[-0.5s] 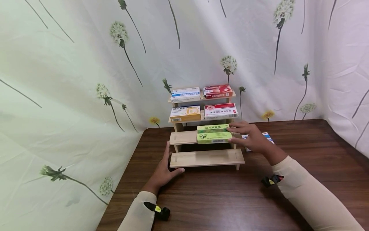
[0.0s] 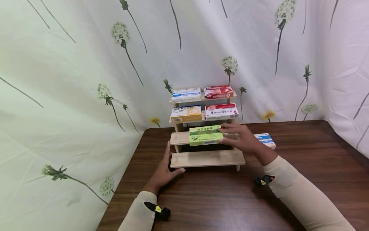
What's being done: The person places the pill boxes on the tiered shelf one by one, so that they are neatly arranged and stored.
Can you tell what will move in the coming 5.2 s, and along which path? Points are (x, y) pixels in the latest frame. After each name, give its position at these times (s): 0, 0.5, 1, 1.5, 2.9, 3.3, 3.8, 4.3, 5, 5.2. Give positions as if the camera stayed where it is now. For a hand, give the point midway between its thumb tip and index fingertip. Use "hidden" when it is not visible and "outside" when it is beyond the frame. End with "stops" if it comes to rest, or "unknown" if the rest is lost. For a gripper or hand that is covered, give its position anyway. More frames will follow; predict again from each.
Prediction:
green pill box: (206, 135) (197, 137) (189, 136) stops
right hand: (212, 135) (202, 137) (193, 138) (190, 137) (191, 137) (194, 136) (204, 139) (216, 138) (236, 134) (241, 133)

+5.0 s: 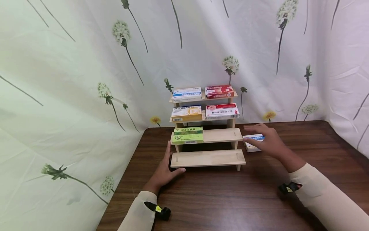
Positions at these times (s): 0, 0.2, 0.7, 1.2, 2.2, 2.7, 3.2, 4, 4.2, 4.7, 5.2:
blue and white pill box: (257, 142) (257, 142) (257, 142) (257, 142) (259, 143) (259, 142) (259, 142) (262, 137) (262, 134) (265, 130) (265, 125)
right hand: (236, 134) (242, 133) (250, 132) (255, 136) (256, 141) (256, 141) (257, 142) (259, 136) (260, 134) (263, 130) (264, 125)

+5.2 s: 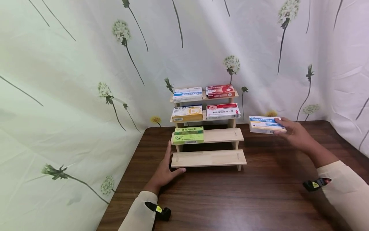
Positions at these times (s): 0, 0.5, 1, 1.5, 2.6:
blue and white pill box: (267, 125) (262, 128) (251, 132) (238, 133) (225, 133)
right hand: (265, 125) (260, 130) (251, 133) (238, 135) (226, 134)

